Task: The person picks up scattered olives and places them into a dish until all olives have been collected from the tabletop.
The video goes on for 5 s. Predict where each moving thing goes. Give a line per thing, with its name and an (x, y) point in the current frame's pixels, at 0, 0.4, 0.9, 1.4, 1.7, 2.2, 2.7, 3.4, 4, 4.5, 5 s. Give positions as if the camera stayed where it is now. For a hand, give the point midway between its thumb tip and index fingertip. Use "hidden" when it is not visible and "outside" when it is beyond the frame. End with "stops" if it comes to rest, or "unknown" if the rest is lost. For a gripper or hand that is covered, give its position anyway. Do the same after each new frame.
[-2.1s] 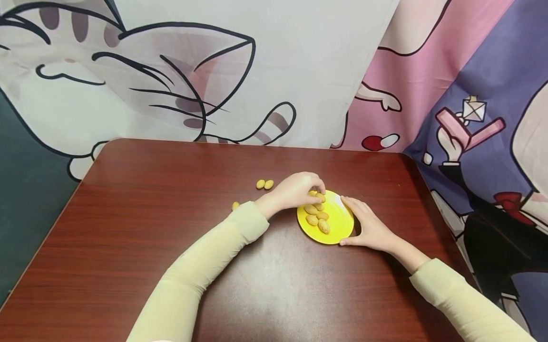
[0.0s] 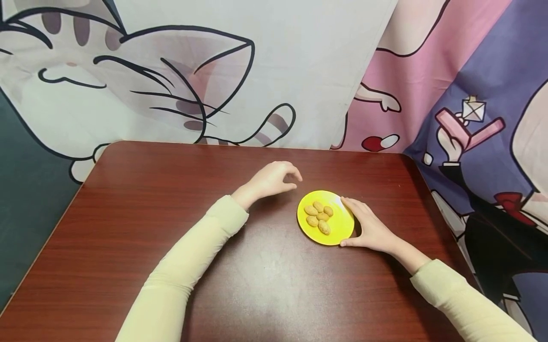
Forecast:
yellow olive: (269, 186) (269, 186) (270, 185) (270, 185) (271, 184) (286, 180) (308, 187) (326, 200) stops
left hand: (297, 184) (279, 181) (271, 184) (270, 186) (271, 185) (287, 182) (309, 188) (327, 201) (327, 202) (318, 195) (294, 182)

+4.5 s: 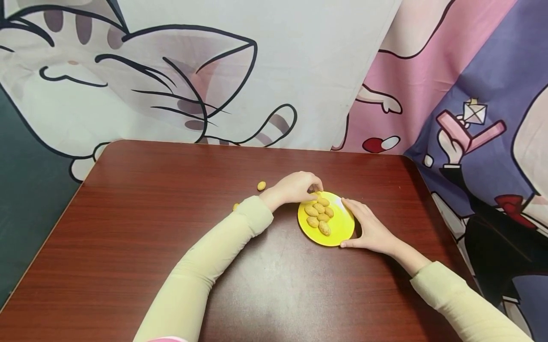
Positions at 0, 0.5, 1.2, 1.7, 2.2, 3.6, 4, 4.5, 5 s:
yellow olive: (262, 185) (262, 185) (262, 185) (262, 185) (262, 185) (300, 191) (316, 197) (333, 211) (336, 220)
left hand: (319, 196) (295, 182) (268, 180) (262, 186) (262, 186) (301, 193) (317, 199) (335, 213) (336, 223)

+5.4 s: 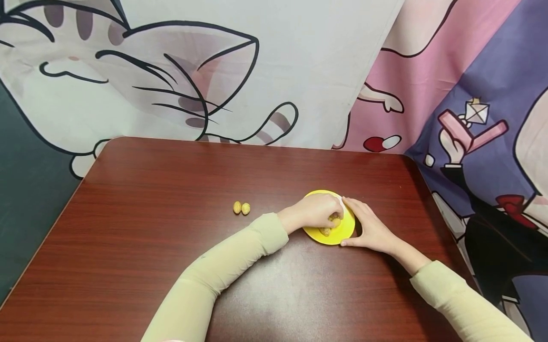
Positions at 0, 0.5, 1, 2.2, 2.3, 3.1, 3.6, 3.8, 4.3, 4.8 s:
yellow olive: (237, 207) (237, 207) (237, 207) (237, 207) (237, 207) (238, 207) (237, 204) (242, 200) (259, 199) (284, 203)
left hand: (336, 223) (337, 222) (323, 206) (252, 194) (245, 196) (238, 209) (237, 206) (241, 202) (260, 200) (285, 205)

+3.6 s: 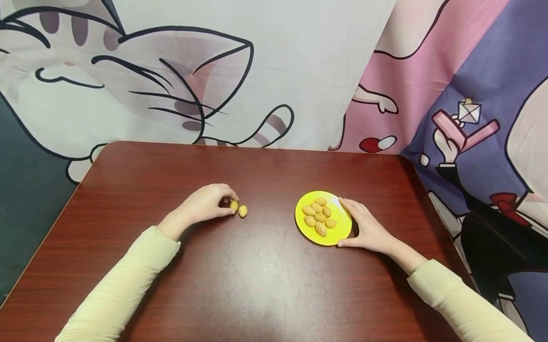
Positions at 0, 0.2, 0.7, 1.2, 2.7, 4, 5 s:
yellow olive: (234, 206) (239, 202) (256, 200) (281, 205) (334, 212) stops
left hand: (234, 208) (238, 204) (257, 202) (282, 207) (337, 213) (335, 213) (294, 193)

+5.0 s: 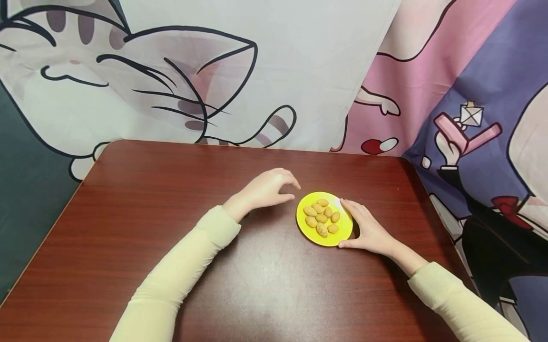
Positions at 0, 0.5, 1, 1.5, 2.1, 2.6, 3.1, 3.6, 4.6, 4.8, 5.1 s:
yellow olive: (245, 210) (245, 210) (245, 210) (245, 211) (245, 208) (252, 204) (270, 198) (295, 196) (332, 202) stops
left hand: (296, 193) (274, 192) (251, 195) (242, 206) (244, 211) (251, 206) (270, 199) (295, 198) (334, 202) stops

